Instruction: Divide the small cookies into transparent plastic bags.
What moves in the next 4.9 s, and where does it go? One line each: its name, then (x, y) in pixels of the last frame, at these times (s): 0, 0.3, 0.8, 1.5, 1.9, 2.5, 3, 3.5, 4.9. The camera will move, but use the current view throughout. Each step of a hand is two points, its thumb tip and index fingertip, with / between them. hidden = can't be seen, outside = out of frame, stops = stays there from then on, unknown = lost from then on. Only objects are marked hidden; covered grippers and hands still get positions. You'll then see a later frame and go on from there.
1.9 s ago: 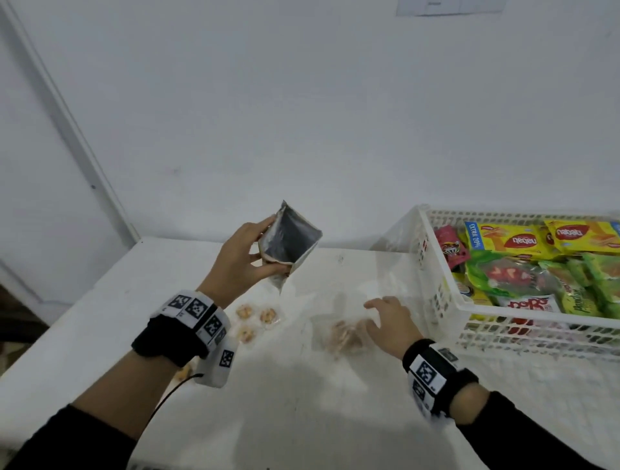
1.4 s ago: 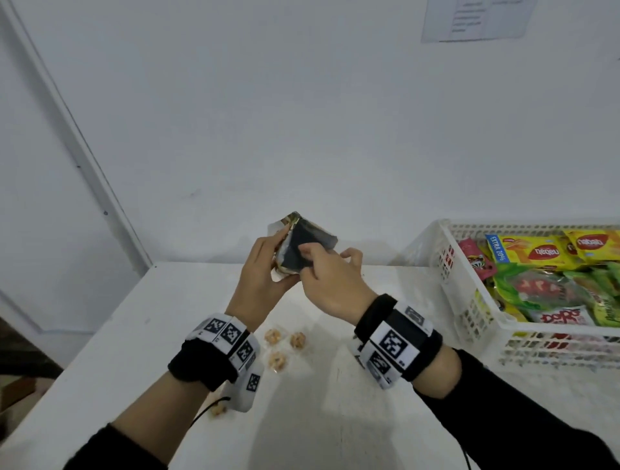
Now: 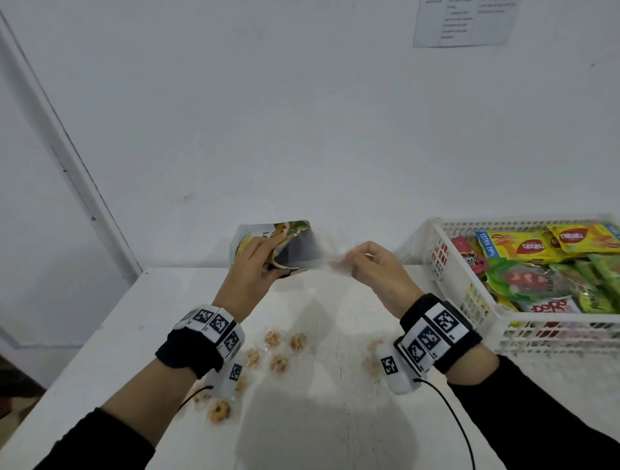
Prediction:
foil-lined stand-up snack pouch: (277, 245) (276, 248) (302, 263) (289, 257) (286, 252) (288, 251) (285, 250) (314, 265) (333, 294)
clear packet of several cookies: (373, 357) (373, 357) (373, 357) (373, 357) (373, 357) hidden hidden (383, 358) (354, 268)
transparent plastic bag: (329, 254) (357, 353) hidden hidden hidden hidden hidden hidden hidden
transparent plastic bag: hidden hidden hidden hidden hidden (311, 258) (336, 372) (330, 390) (330, 390)
left hand: (285, 267)/(283, 235) (271, 269)/(265, 236) (295, 286)/(286, 250) (298, 287)/(291, 249) (301, 288)/(299, 249) (289, 273)/(291, 247) (270, 266)/(273, 243) (297, 277)/(296, 253) (354, 311)/(333, 258)
right hand: (346, 254)/(348, 257) (363, 336)/(360, 325) (390, 347)/(410, 332) (328, 270)/(315, 257) (306, 258)/(299, 258) (317, 263)/(314, 258) (357, 359)/(356, 353) (396, 347)/(406, 347) (345, 273)/(362, 248)

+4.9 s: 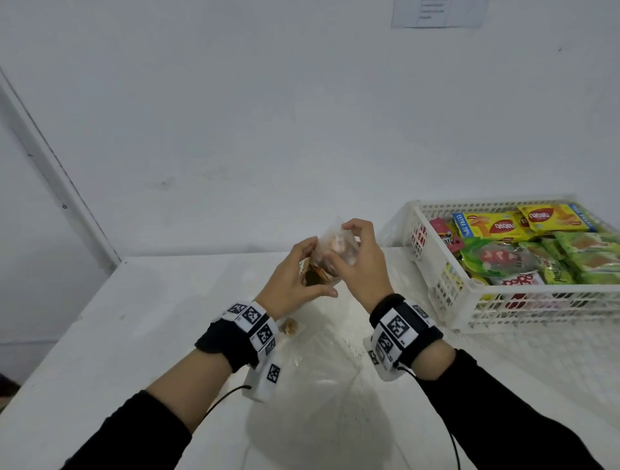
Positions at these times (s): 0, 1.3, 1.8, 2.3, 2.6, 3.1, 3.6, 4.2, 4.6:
foil-lined stand-up snack pouch: (316, 272) (347, 269) (386, 268) (428, 277) (441, 278) (433, 279) stops
transparent plastic bag: (320, 363) (320, 363) (320, 363) (320, 363) (320, 363) (320, 363) (320, 363) (320, 363) (251, 383)
left hand: (337, 289)/(316, 239) (353, 271)/(349, 229) (370, 264)/(369, 246) (419, 283)/(411, 253) (431, 282)/(418, 254) (430, 291)/(408, 253) (379, 285)/(379, 279) (283, 374)/(284, 359) (283, 360)/(277, 325)
right hand: (327, 253)/(343, 228) (366, 292)/(358, 273) (404, 268)/(412, 222) (435, 270)/(459, 251) (460, 274)/(486, 250) (455, 283)/(476, 251) (428, 272)/(432, 262) (318, 359)/(331, 353) (312, 317)/(313, 329)

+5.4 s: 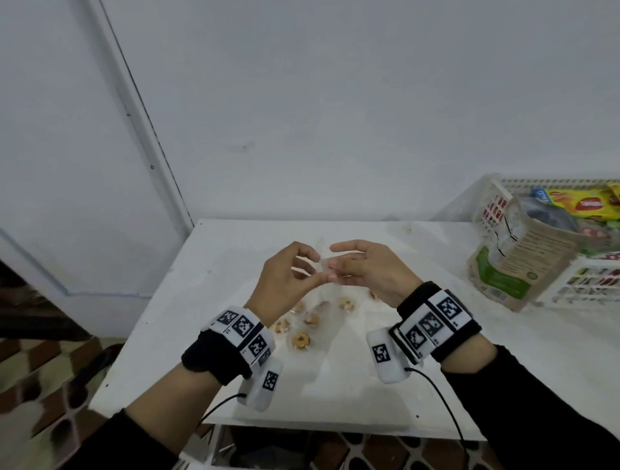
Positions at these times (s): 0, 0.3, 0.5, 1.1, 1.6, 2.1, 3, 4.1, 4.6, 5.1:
transparent plastic bag: (323, 291) (318, 280) (309, 267) (311, 265) (298, 256) (298, 254) (294, 260) (284, 262) (283, 262) (275, 260)
small wrapped cookie: (374, 295) (374, 295) (374, 295) (374, 295) (368, 260) (297, 248) hidden hidden hidden hidden
small wrapped cookie: (347, 304) (347, 304) (347, 304) (347, 304) (347, 304) (347, 304) (347, 276) (286, 261) hidden hidden
small wrapped cookie: (334, 283) (334, 283) (334, 283) (334, 283) (334, 283) (334, 283) (334, 283) (344, 280) (286, 257) hidden
left hand: (334, 274)/(318, 260) (308, 253)/(306, 259) (328, 281)/(313, 226) (325, 274)/(305, 232) (314, 264)/(294, 236) (318, 257)/(303, 237) (311, 264)/(293, 244) (303, 266)/(283, 245) (305, 270)/(287, 244) (288, 263)/(268, 242)
right hand: (330, 262)/(332, 250) (338, 258)/(324, 255) (320, 264)/(319, 240) (332, 232)/(333, 238) (358, 262)/(366, 248) (311, 241)/(308, 239) (340, 278)/(349, 267) (343, 279)/(334, 267) (298, 259)/(283, 250) (323, 297)/(304, 287)

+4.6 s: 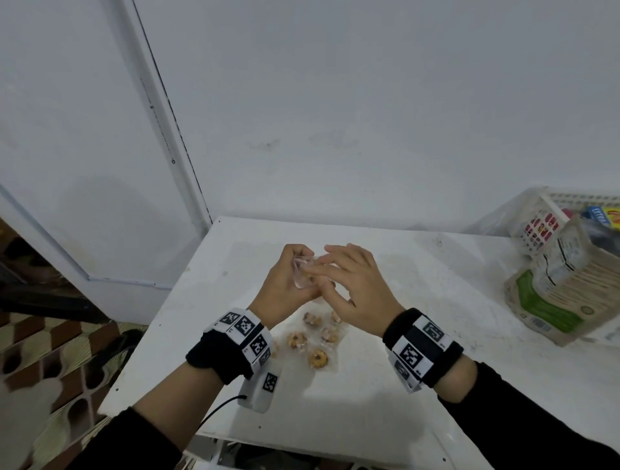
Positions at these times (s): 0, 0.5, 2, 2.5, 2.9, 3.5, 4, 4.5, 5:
transparent plastic bag: (305, 275) (296, 274) (310, 293) (332, 295) (334, 294) (342, 299) (342, 303) (346, 306) (449, 302)
small wrapped cookie: (338, 317) (339, 315) (305, 298) (331, 299) (335, 298) (345, 301) (347, 308) (350, 310) (460, 305)
left hand: (328, 286)/(310, 257) (311, 278)/(290, 254) (322, 266)/(296, 258) (319, 270)/(319, 257) (312, 259)/(313, 260) (320, 260)/(322, 268) (335, 266)/(334, 275) (342, 272)/(340, 274) (442, 265)/(442, 263)
right hand: (323, 277)/(306, 265) (344, 312)/(323, 299) (320, 278)/(319, 276) (344, 260)/(339, 265) (359, 266)/(351, 264) (366, 264)/(363, 270) (362, 270)/(356, 272) (360, 273)/(354, 272) (462, 270)/(460, 270)

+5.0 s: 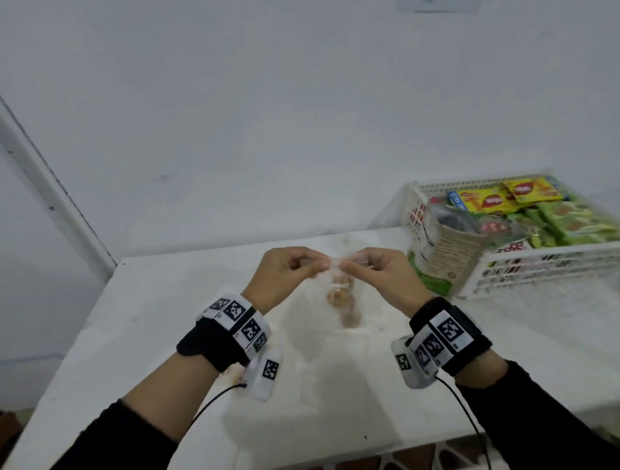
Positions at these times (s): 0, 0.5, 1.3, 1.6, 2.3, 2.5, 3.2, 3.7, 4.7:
foil-lined stand-up snack pouch: (448, 249) (448, 249) (442, 256) (444, 258) (433, 258) (432, 259) (436, 254) stops
transparent plastic bag: hidden hidden hidden hidden hidden hidden hidden (320, 314) (209, 304)
transparent plastic bag: (337, 295) (462, 246) (487, 196) (465, 213) hidden hidden hidden hidden hidden
small wrapped cookie: (338, 296) (463, 247) (484, 200) hidden hidden hidden hidden hidden hidden
left hand: (326, 264)/(328, 262) (460, 215)/(461, 190) (454, 256)/(423, 222) (458, 258)/(433, 225) (453, 257)/(429, 222) (454, 258)/(420, 220) (343, 305)/(344, 300) (302, 332)/(292, 320) (215, 304)/(208, 306)
right hand: (340, 265)/(341, 265) (476, 220)/(472, 218) (505, 187)/(508, 183) (464, 207)/(470, 201) (461, 197)/(452, 222) (470, 200)/(461, 220) (350, 339)/(349, 316) (329, 309)/(338, 303) (213, 309)/(226, 310)

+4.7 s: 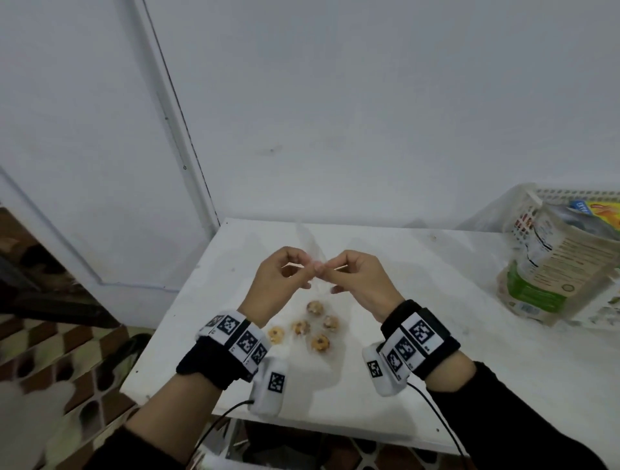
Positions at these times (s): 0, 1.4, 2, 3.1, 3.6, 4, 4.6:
transparent plastic bag: (313, 264) (280, 287) (272, 294) (251, 269) (265, 271) (257, 270) (263, 271)
small wrapped cookie: (315, 308) (315, 308) (315, 308) (312, 281) (265, 270) (254, 273) hidden
small wrapped cookie: (330, 323) (330, 323) (330, 323) (330, 323) (330, 323) (331, 324) (262, 264)
left hand: (320, 264)/(310, 266) (269, 282)/(269, 278) (273, 271)/(273, 268) (265, 279)/(251, 246) (285, 282)/(263, 249) (277, 283)/(253, 251) (290, 282)/(270, 254)
right hand: (317, 268)/(326, 272) (294, 269)/(292, 277) (282, 301)/(276, 264) (318, 285)/(312, 271) (277, 257)/(271, 248) (331, 326)/(327, 317) (272, 268)/(273, 260)

